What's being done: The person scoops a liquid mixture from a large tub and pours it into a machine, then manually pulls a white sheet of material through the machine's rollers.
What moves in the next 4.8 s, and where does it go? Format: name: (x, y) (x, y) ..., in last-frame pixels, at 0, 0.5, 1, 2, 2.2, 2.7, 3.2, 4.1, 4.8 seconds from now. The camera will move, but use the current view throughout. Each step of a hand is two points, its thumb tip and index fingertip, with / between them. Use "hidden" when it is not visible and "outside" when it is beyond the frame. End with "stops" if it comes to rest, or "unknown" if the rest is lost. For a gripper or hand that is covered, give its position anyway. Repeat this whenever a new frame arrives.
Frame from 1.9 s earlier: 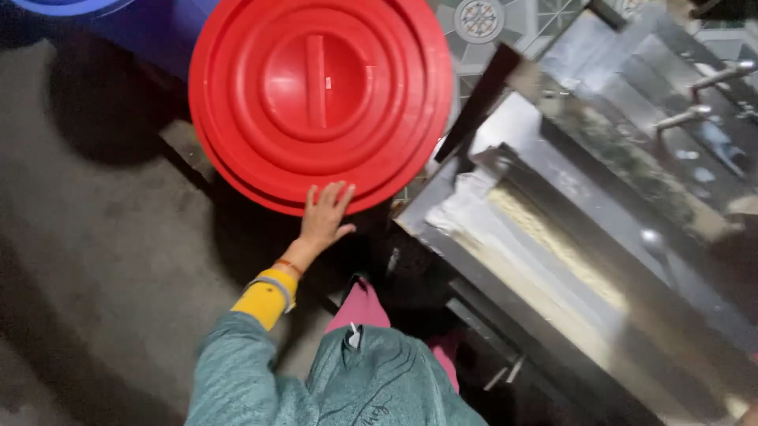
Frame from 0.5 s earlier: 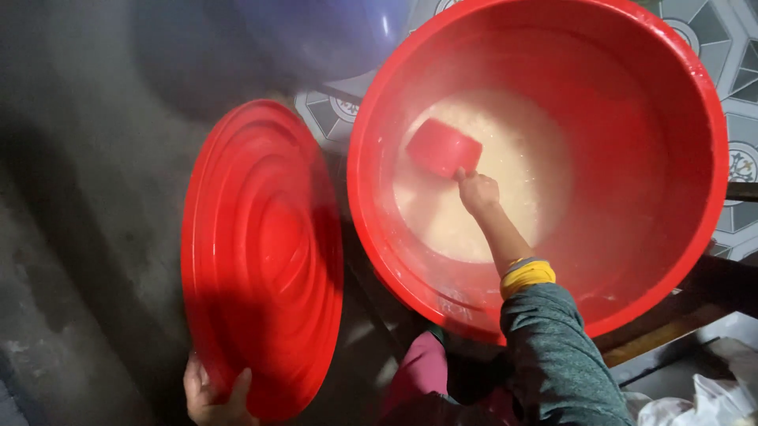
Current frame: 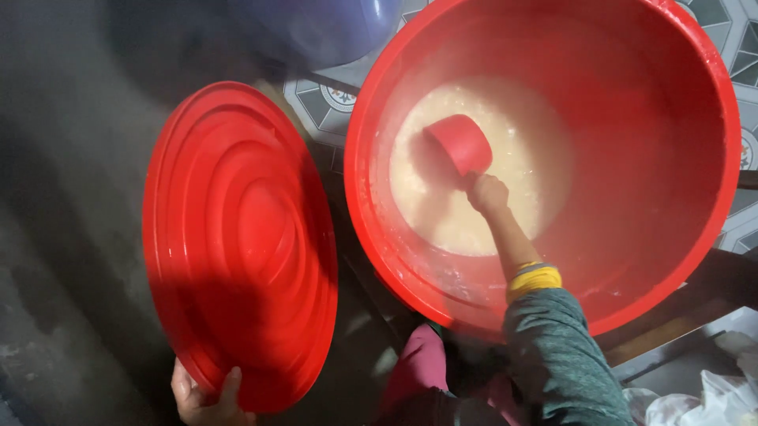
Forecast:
large round red lid: (240, 246) (233, 234) (418, 114) (479, 100) (457, 111) stops
red plastic scoop: (459, 147) (470, 175) (605, 291) outside outside outside outside outside outside
left hand: (242, 368)/(181, 341) (238, 393)/(168, 370) (431, 417)/(372, 342) (549, 335)/(602, 309) (529, 333)/(585, 315) (551, 347)/(593, 310) outside (749, 393)/(721, 367) outside/(757, 362)
right hand: (473, 187)/(469, 182) (503, 211)/(497, 205) (662, 409)/(650, 363) outside outside outside outside outside outside

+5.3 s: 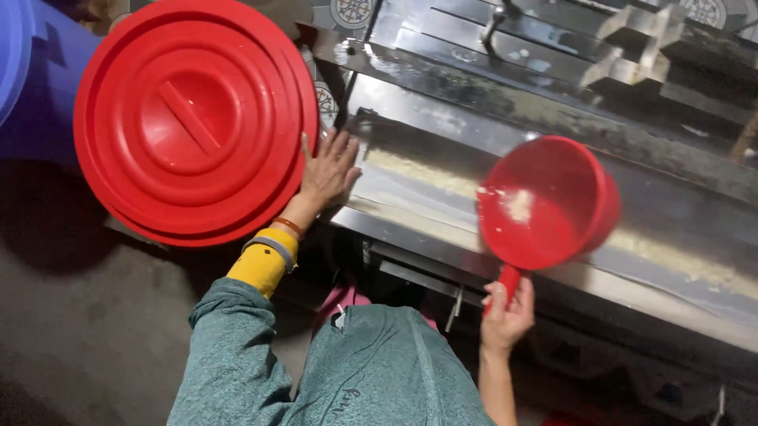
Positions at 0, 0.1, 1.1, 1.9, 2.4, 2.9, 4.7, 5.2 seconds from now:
large round red lid: (192, 118) (192, 118) (201, 116) (12, 253) (74, 192) (173, 108) (188, 120) (188, 120)
red plastic scoop: (547, 204) (519, 194) (352, 100) (251, 134) (225, 140) (301, 173) outside outside
left hand: (362, 168)/(355, 135) (356, 170)/(352, 140) (214, 222)/(172, 166) outside outside (172, 189)/(139, 153) unknown
right hand: (501, 284)/(512, 274) (475, 275)/(487, 265) (335, 206)/(355, 185) (277, 154)/(272, 151) (254, 138)/(257, 139) (349, 221)/(347, 203) outside outside

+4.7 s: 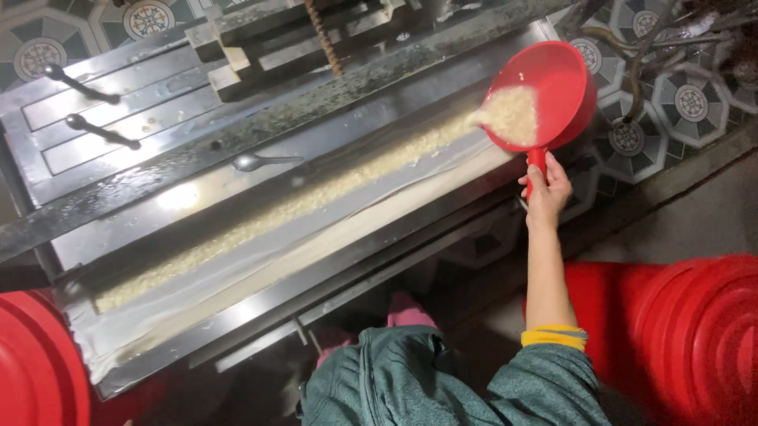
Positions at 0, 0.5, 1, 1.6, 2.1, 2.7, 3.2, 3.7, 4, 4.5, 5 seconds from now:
red plastic scoop: (540, 98) (585, 68) (607, 62) (514, 103) (433, 139) (342, 187) (242, 186) (106, 67) (137, 76) (158, 89) (158, 89)
long white cloth sheet: (326, 204) (326, 204) (326, 204) (326, 204) (326, 204) (326, 204) (326, 204) (326, 204) (333, 206) (356, 200) (359, 199)
right hand: (531, 166)/(546, 152) (577, 140)/(591, 125) (594, 138)/(606, 121) (522, 179)/(533, 160) (443, 218)/(457, 198) (371, 261)/(380, 240) (361, 239)/(347, 224) (210, 84)/(199, 72) (218, 97)/(210, 87) (234, 160)/(223, 155) (294, 232)/(283, 237)

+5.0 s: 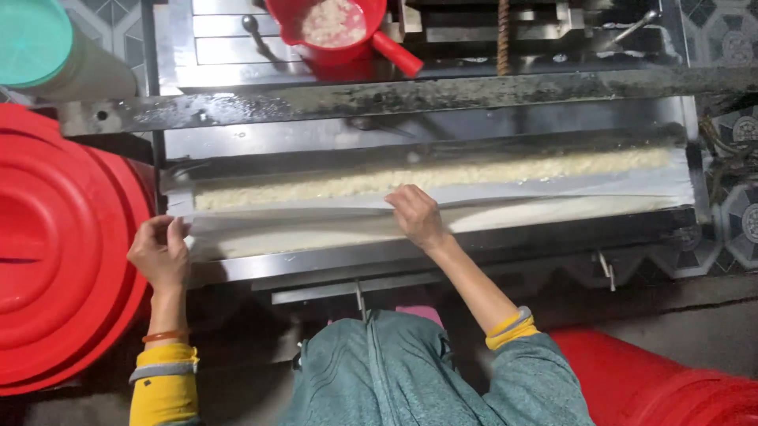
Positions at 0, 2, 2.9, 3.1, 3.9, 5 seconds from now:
long white cloth sheet: (432, 189) (395, 244) (434, 188) (434, 192) (408, 194) (393, 188)
right hand: (400, 198)/(391, 198) (687, 157)/(689, 158) (432, 141)/(438, 145) (435, 144)/(435, 143) (456, 161)/(454, 156) (693, 147)/(694, 144)

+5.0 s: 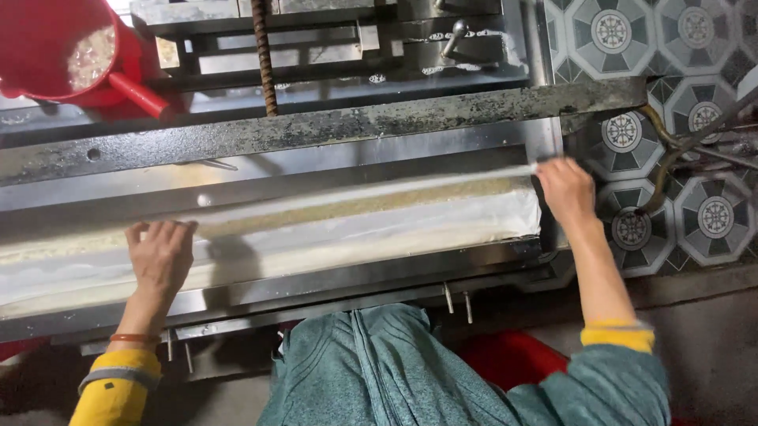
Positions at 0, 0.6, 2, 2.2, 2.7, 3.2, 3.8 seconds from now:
long white cloth sheet: (261, 213) (248, 226) (284, 215) (287, 209) (283, 211) (296, 200) (267, 216)
left hand: (191, 221)/(193, 224) (201, 249)/(214, 248) (294, 243)/(297, 237) (305, 230)/(303, 221) (311, 187)/(303, 196) (302, 175)/(303, 184) (491, 174)/(492, 173)
right hand: (536, 171)/(535, 168) (532, 211)/(530, 213) (540, 198)/(537, 196) (547, 179)/(541, 178) (536, 165)/(534, 163) (527, 157)/(528, 159) (541, 190)/(543, 179)

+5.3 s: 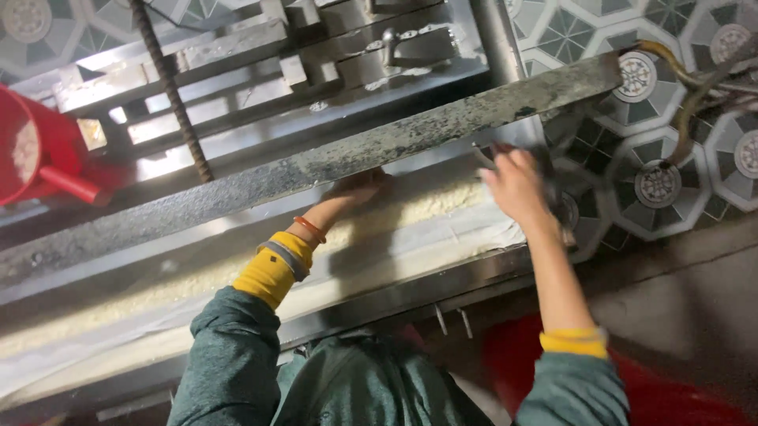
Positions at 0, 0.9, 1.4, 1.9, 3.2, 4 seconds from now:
long white cloth sheet: (231, 278) (240, 276) (246, 280) (188, 297) (121, 323) (122, 317)
left hand: (386, 189)/(385, 185) (218, 262)/(225, 256) (232, 311)/(234, 308) outside outside outside
right hand: (494, 175)/(502, 164) (518, 167)/(509, 168) (546, 215)/(532, 208) (378, 220)/(371, 212) (45, 329)/(47, 321) (127, 286)/(126, 282)

